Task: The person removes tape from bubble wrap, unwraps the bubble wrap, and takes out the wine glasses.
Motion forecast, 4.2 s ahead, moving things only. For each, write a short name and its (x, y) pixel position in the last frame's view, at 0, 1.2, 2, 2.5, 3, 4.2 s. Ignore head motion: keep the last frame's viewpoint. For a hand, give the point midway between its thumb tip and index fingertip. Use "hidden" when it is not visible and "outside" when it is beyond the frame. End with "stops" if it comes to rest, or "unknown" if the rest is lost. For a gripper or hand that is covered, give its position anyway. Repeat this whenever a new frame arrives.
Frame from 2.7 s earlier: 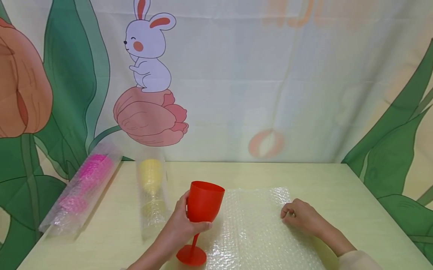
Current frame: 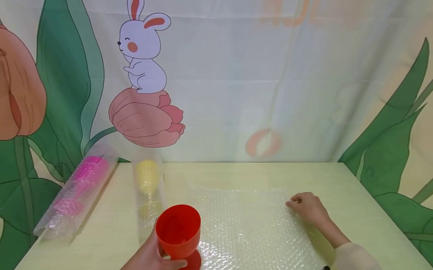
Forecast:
red plastic wine glass: (180, 238) (183, 238) (190, 236) (192, 234) (193, 227) (196, 185)
left hand: (186, 222) (187, 222) (193, 220) (194, 219) (195, 212) (196, 177)

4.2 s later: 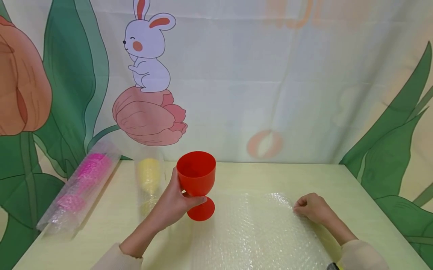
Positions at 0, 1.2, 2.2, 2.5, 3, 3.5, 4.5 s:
red plastic wine glass: (198, 184) (197, 157) (193, 153) (190, 153) (188, 156) stops
left hand: (197, 176) (195, 151) (191, 148) (189, 148) (188, 151) unknown

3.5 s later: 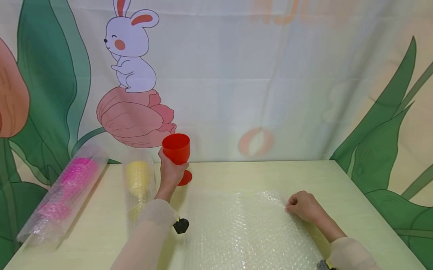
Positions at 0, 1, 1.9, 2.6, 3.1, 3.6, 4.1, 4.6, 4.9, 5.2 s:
clear bubble wrap sheet: (245, 233) (247, 233) (264, 230) (286, 207) (290, 201) (288, 198) (289, 195) (290, 194) (294, 194) (297, 194)
right hand: (275, 201) (273, 200) (288, 197) (311, 188) (311, 181) (306, 178) (306, 174) (303, 175) (302, 186) (304, 187)

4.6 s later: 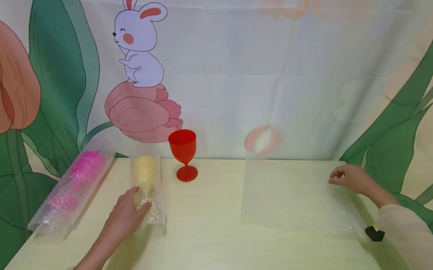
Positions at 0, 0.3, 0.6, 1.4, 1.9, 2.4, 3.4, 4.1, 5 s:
bubble-wrapped yellow wine glass: (147, 187) (146, 188) (145, 188) (146, 190) (146, 197) (153, 208) (177, 226) (195, 226) (209, 223)
left hand: (147, 186) (147, 187) (146, 187) (145, 188) (145, 195) (152, 207) (173, 233) (191, 233) (207, 228)
right hand: (311, 175) (310, 186) (312, 188) (307, 184) (288, 188) (276, 195) (252, 213) (233, 230) (217, 235)

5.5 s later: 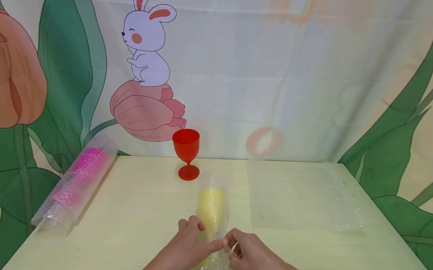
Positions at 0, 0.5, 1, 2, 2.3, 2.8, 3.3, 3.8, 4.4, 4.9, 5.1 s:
left hand: (210, 224) (210, 226) (203, 226) (210, 224) (212, 223) (207, 224) (210, 221) (207, 224) (206, 217) (207, 211) (210, 208)
right hand: (221, 239) (216, 236) (221, 231) (217, 227) (217, 226) (217, 224) (217, 226) (217, 224) stops

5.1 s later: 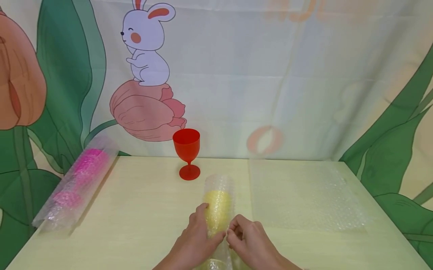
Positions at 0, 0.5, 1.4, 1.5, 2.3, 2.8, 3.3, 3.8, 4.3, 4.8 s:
right hand: (222, 222) (225, 220) (226, 207) (228, 202) (232, 190) (223, 208) stops

